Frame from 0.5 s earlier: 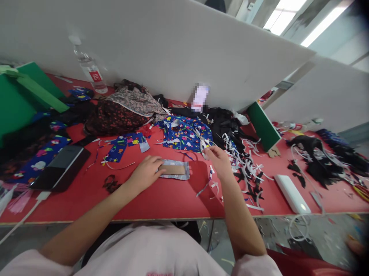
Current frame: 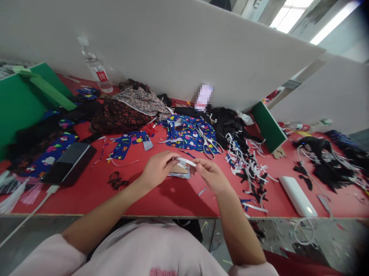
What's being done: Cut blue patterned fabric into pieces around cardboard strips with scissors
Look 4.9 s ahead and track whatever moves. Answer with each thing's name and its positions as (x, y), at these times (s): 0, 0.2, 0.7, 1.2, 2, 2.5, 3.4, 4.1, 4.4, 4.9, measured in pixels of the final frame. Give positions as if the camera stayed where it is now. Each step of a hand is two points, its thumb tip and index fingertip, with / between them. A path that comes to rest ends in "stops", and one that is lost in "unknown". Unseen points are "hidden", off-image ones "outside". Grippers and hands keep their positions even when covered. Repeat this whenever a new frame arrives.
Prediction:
thin white tape roll: (186, 161) (185, 159) (189, 159) (206, 185) (184, 179) (184, 179) (184, 179) (199, 173) stops
left hand: (179, 161)/(182, 159) (177, 162)/(181, 155) (179, 165)/(179, 166) (165, 164)/(169, 162) (164, 167)/(168, 170) (163, 168)/(167, 170) (165, 169)/(166, 172) stops
right hand: (195, 164)/(188, 167) (192, 167)/(188, 165) (186, 170)/(183, 167) (191, 176)/(190, 179) (170, 168)/(171, 171) (169, 169)/(171, 171) (173, 169)/(174, 172) (190, 168)/(194, 170) stops

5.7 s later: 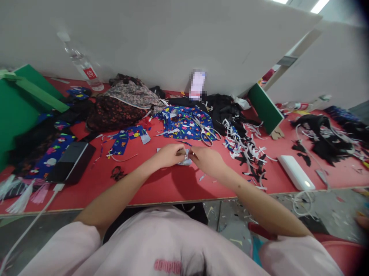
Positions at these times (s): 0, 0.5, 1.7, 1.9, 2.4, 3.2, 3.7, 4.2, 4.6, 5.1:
brown cardboard strip: (180, 153) (176, 155) (169, 154) (175, 155) (173, 152) (159, 139) (157, 138) (158, 139) stops
left hand: (183, 156)/(184, 157) (181, 160)/(183, 163) (176, 162)/(180, 157) (179, 164)/(185, 145) (165, 159)/(171, 150) (166, 149)/(168, 136) (166, 153)/(161, 147) (166, 154)/(163, 150) (166, 156)/(164, 153) (166, 157)/(164, 154)
right hand: (192, 154)/(192, 155) (189, 159)/(188, 159) (209, 155)/(212, 149) (185, 160)/(184, 151) (192, 156)/(193, 150) (171, 153)/(172, 150) (167, 146)/(166, 147) (169, 149)/(168, 150) stops

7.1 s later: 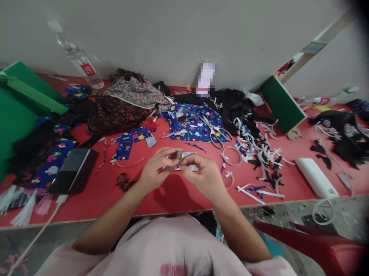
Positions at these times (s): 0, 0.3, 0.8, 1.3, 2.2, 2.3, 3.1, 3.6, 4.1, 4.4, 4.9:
brown cardboard strip: (179, 159) (181, 160) (183, 162) (181, 161) (181, 161) (182, 161) (181, 159) (182, 160) (184, 161) (184, 162) (184, 165)
left hand: (175, 166)/(179, 166) (176, 168)/(183, 169) (178, 169)/(184, 170) (178, 170)/(179, 166) (178, 170)/(180, 167) (178, 170)/(180, 168) (179, 169)/(179, 166) (179, 169)/(183, 170) (180, 170)/(183, 170) (181, 170)/(184, 171) (182, 173)/(188, 160)
right hand: (184, 167)/(182, 167) (188, 169)/(185, 170) (188, 170)/(187, 172) (186, 165)/(183, 167) (186, 165)/(183, 167) (186, 165)/(183, 167) (187, 167)/(183, 165) (190, 169)/(185, 167) (191, 169)/(186, 168) (191, 171)/(187, 169) (193, 174)/(191, 176)

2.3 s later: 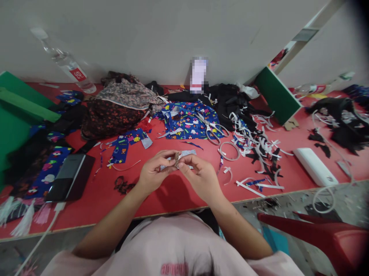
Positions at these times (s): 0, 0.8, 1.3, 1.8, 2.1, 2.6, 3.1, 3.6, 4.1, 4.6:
brown cardboard strip: (176, 160) (175, 158) (177, 159) (178, 160) (179, 161) (179, 164) (175, 155) (179, 153) (178, 158) (178, 159)
white tape backing strip: hidden hidden hidden hidden hidden hidden (208, 159) (212, 181) stops
left hand: (174, 169)/(175, 167) (175, 168)/(175, 165) (175, 168)/(178, 169) (176, 169)/(178, 169) (176, 169)/(180, 170) (178, 172)/(182, 159) (167, 162)/(166, 148) (171, 157)/(168, 146) (158, 153)/(158, 141) (171, 167)/(174, 158)
right hand: (180, 164)/(178, 166) (182, 166)/(177, 165) (185, 168)/(180, 166) (186, 168)/(181, 167) (186, 169)/(183, 168) (189, 173)/(186, 174) (224, 160)/(223, 161) (204, 161)/(203, 147) (189, 164)/(184, 151) (190, 163)/(184, 152)

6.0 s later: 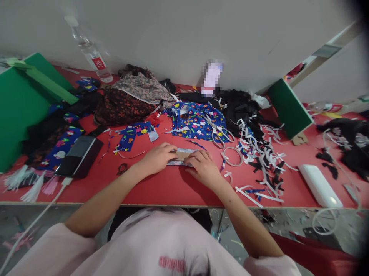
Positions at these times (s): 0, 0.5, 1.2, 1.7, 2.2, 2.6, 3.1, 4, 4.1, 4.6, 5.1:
left hand: (170, 158)/(180, 159) (172, 158)/(178, 160) (173, 160)/(178, 158) (173, 162)/(180, 153) (169, 161)/(180, 154) (170, 162)/(180, 159) (175, 169)/(184, 157) (180, 158)/(179, 158) (180, 157)/(179, 157) (181, 177)/(190, 165) (175, 174)/(175, 158)
right hand: (188, 168)/(187, 162) (188, 166)/(186, 164) (196, 162)/(191, 149) (195, 162)/(190, 151) (195, 162)/(190, 159) (195, 162)/(190, 156) (187, 163)/(186, 162) (187, 157)/(188, 158) stops

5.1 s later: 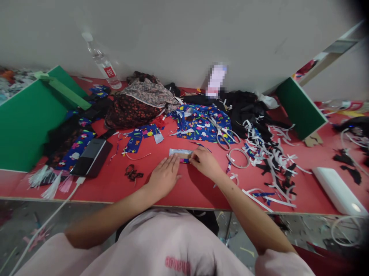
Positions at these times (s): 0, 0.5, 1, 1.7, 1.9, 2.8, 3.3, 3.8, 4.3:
brown cardboard strip: (183, 156) (183, 156) (183, 156) (183, 156) (183, 156) (191, 159) (188, 156) (185, 151) (185, 151)
blue patterned fabric piece with pale backing: (182, 156) (182, 156) (182, 156) (182, 156) (182, 156) (190, 159) (188, 156) (185, 153) (185, 153)
left hand: (180, 175)/(180, 159) (187, 178)/(187, 160) (186, 178)/(187, 160) (186, 177)/(187, 159) (189, 176)/(192, 160) (184, 162)/(193, 162) (178, 156)/(187, 161) (184, 168)/(193, 164) (186, 177)/(192, 169)
right hand: (192, 158)/(193, 161) (205, 153)/(203, 155) (198, 162)/(202, 163) (200, 160)/(205, 160) (202, 161)/(206, 160) (210, 166)/(201, 163) (204, 172)/(197, 169) (203, 173)/(195, 170) (233, 162)/(231, 161)

